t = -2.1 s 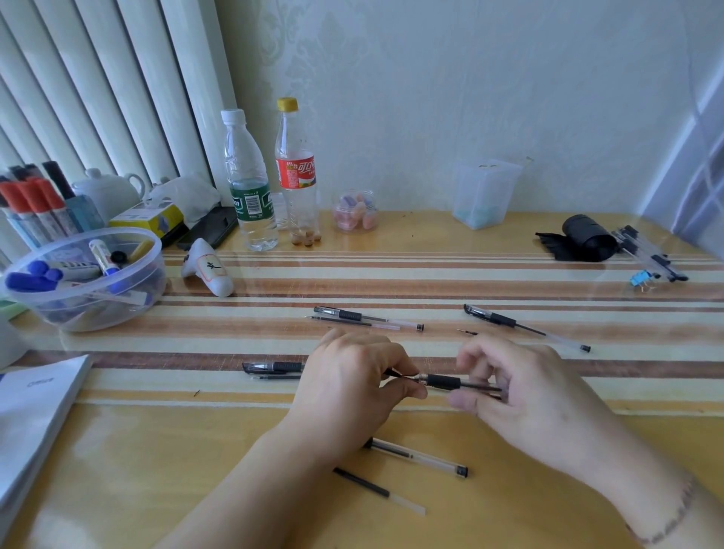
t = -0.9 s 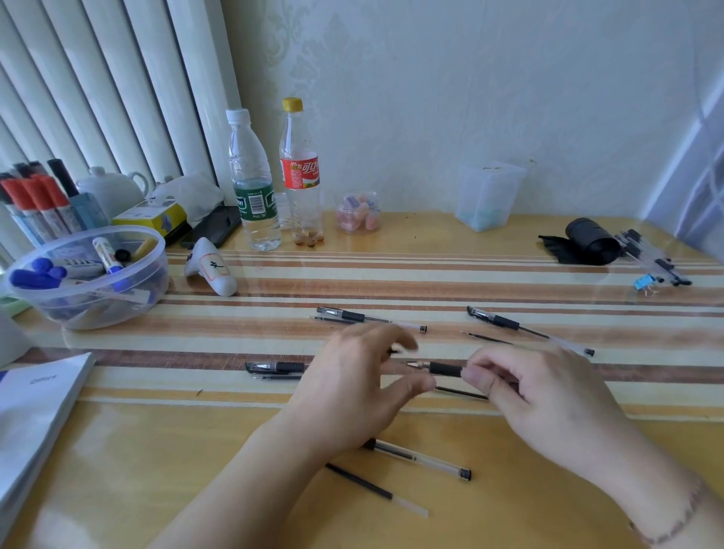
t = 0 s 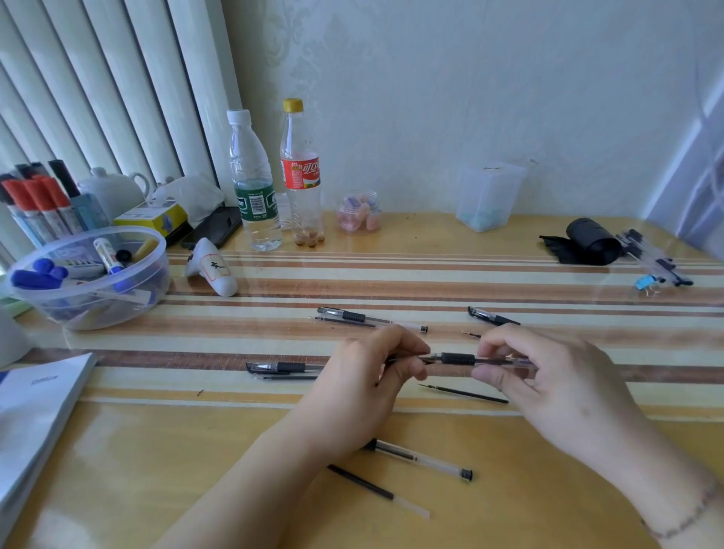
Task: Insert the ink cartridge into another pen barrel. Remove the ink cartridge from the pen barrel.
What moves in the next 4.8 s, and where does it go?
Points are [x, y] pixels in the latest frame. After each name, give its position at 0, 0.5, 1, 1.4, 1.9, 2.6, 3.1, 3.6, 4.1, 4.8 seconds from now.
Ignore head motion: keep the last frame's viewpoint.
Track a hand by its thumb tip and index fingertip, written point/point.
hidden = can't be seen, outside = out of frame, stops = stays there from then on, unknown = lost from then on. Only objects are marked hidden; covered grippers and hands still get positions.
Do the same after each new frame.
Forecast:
black-grip clear gel pen: [472, 360] [466, 367] [466, 380] [435, 378] stops
black-grip clear gel pen: [371, 319] [371, 319] [371, 319] [371, 319] [363, 318] [410, 345] [416, 341] [411, 339] [425, 337] [441, 343]
left hand: [418, 358]/[429, 351] [431, 363]/[446, 337] [400, 341]/[391, 352] [329, 297]/[335, 306] [313, 305]/[314, 296] [414, 344]/[398, 350] [391, 324]/[371, 362] [381, 316]/[363, 355] [370, 307]/[349, 351] [325, 292]/[321, 323]
right hand: [473, 374]/[483, 364] [467, 378]/[466, 373] [471, 388]/[466, 382] [465, 380]/[463, 366] [366, 317]/[368, 320] [427, 341]/[409, 346] [447, 324]/[424, 342] [426, 336]/[430, 345] [431, 360]/[440, 345] [447, 351]/[420, 335]

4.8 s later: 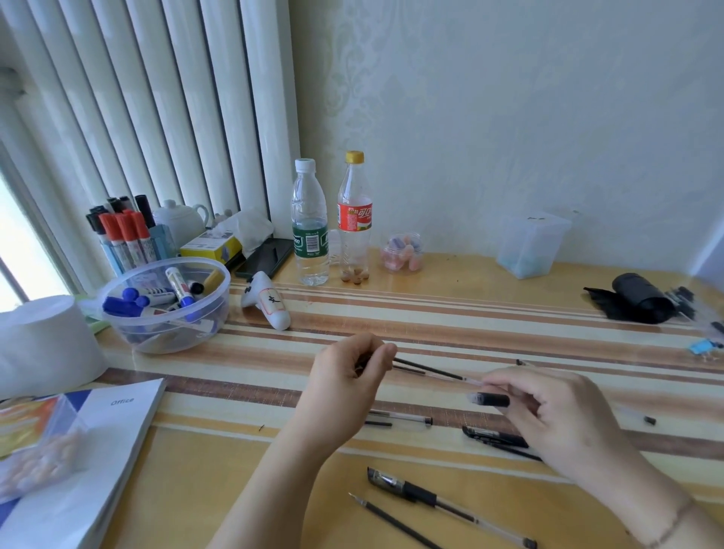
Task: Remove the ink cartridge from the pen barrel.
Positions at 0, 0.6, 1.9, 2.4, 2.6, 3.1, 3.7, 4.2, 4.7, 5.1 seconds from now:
black-grip clear gel pen: [500, 401] [443, 376] [492, 404] [507, 414] [506, 417] [505, 418] [502, 401] [497, 409] stops
thin black ink cartridge: [411, 370] [411, 370] [418, 356] [425, 366] [419, 360] [424, 358] hidden hidden hidden hidden
thin black ink cartridge: [437, 371] [400, 388] [412, 390] stops
left hand: [392, 343]/[384, 371] [345, 322]/[342, 324] [405, 346]/[415, 365] [416, 355]/[422, 372] [413, 346]/[424, 364] [424, 347]/[431, 360] [462, 381]/[454, 364] [459, 383]/[447, 372] [464, 399]/[449, 395] [460, 401]/[447, 396]
right hand: [505, 409]/[479, 392] [439, 380]/[435, 379] [466, 412]/[453, 387] [475, 400]/[456, 392] [474, 401]/[458, 395] [472, 404]/[453, 417] [480, 397]/[468, 377] [469, 407]/[471, 400] [462, 424]/[472, 397] [468, 420]/[484, 411]

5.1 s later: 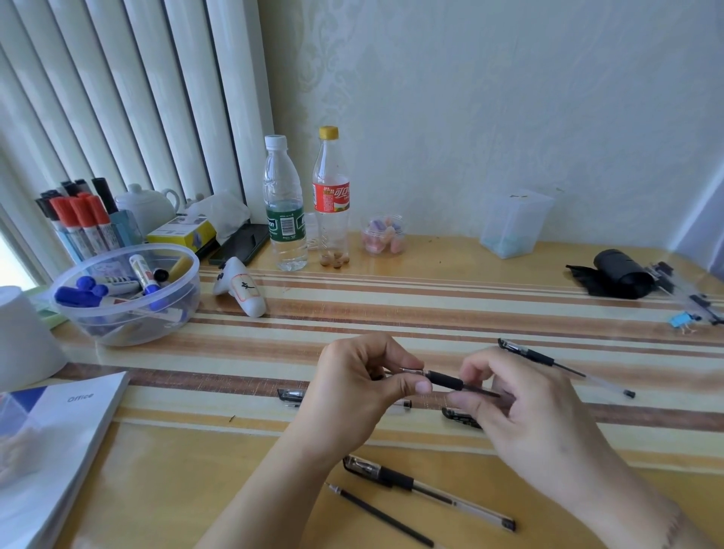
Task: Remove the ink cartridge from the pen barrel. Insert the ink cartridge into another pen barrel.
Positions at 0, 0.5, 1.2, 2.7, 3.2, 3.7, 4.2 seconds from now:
black-grip clear gel pen: [466, 387] [459, 384] [477, 361] [447, 366] [356, 352] [403, 364] [403, 364]
black-grip clear gel pen: [565, 367] [565, 367] [565, 367] [565, 367] [565, 367] [559, 367] [506, 382]
left hand: [436, 382]/[422, 377] [439, 382]/[425, 379] [382, 375]/[407, 327] [361, 310]/[360, 295] [315, 306]/[320, 301] [345, 322]/[351, 313] [456, 404]/[458, 370]
right hand: [444, 401]/[461, 391] [461, 378]/[468, 405] [468, 361]/[474, 360] [454, 378]/[456, 367] [384, 343]/[385, 344] [562, 377]/[559, 372] [493, 378]/[475, 366]

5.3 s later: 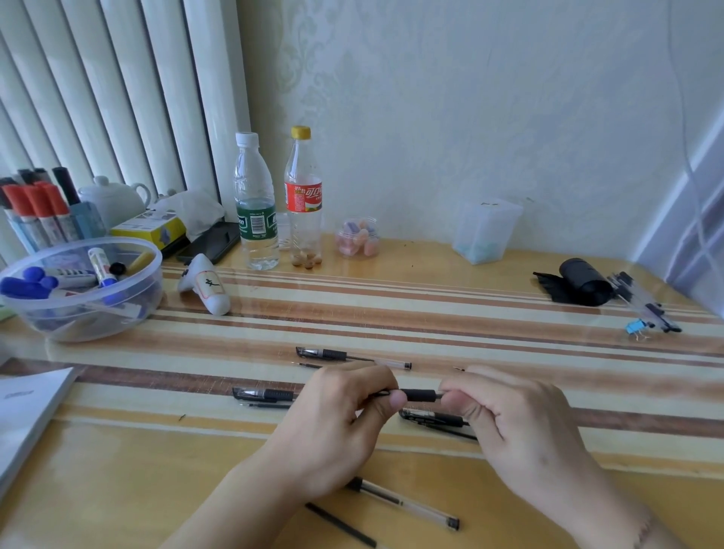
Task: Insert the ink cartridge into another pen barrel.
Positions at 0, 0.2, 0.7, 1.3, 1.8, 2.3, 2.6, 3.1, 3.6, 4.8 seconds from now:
black-grip clear gel pen: [436, 396] [434, 392] [428, 395] [467, 375] [504, 406] [524, 384] [541, 375] [544, 366] [472, 386] [452, 406]
thin black ink cartridge: [477, 378] [477, 378] [477, 378] [477, 378] [477, 378] [477, 378] [477, 378] [488, 347] [402, 366] [397, 364]
thin black ink cartridge: hidden hidden hidden [403, 366] [432, 392] [472, 379] [444, 382] stops
left hand: [405, 385]/[386, 412] [397, 380]/[380, 416] [391, 378]/[369, 413] [365, 343]/[360, 379] [387, 361]/[377, 390] [384, 361]/[389, 372] [391, 374]/[389, 389] [394, 367]/[398, 377] [376, 340]/[393, 361] [389, 353]/[402, 366]
right hand: [451, 386]/[435, 399] [452, 390]/[436, 387] [437, 394]/[430, 387] [469, 383]/[473, 380] [487, 406]/[468, 409] [491, 393]/[492, 396] [509, 387]/[517, 393] [517, 367]/[513, 369] [499, 372]/[454, 380] [446, 404]/[417, 385]

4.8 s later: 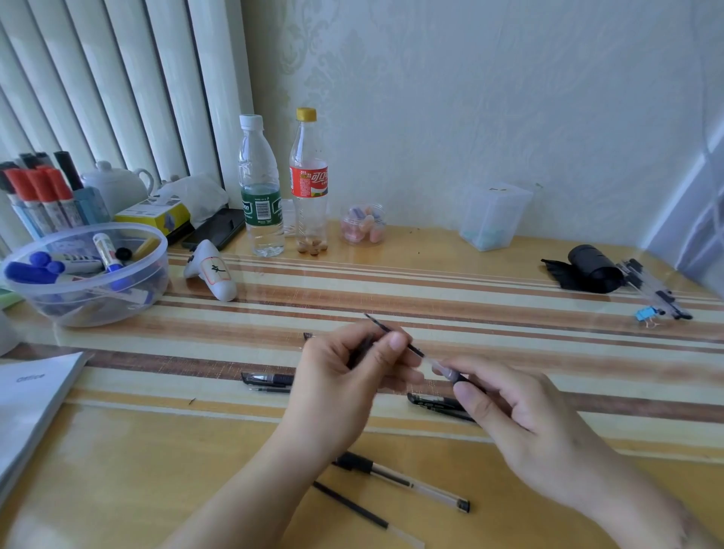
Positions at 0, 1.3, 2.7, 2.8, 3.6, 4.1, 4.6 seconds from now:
black-grip clear gel pen: [475, 387] [468, 401] [458, 394] [456, 393] [453, 401] [517, 352] [504, 365]
left hand: [401, 337]/[413, 350] [444, 405]/[457, 393] [448, 400]/[438, 371] [445, 394]/[434, 383] [440, 406]/[451, 392] [393, 349]/[408, 344] [396, 342]/[376, 382]
right hand: [458, 388]/[428, 369] [451, 397]/[457, 405] [458, 403]/[462, 398] [454, 412]/[461, 400] [443, 410]/[447, 403] [510, 364]/[509, 355] [506, 356]/[504, 351]

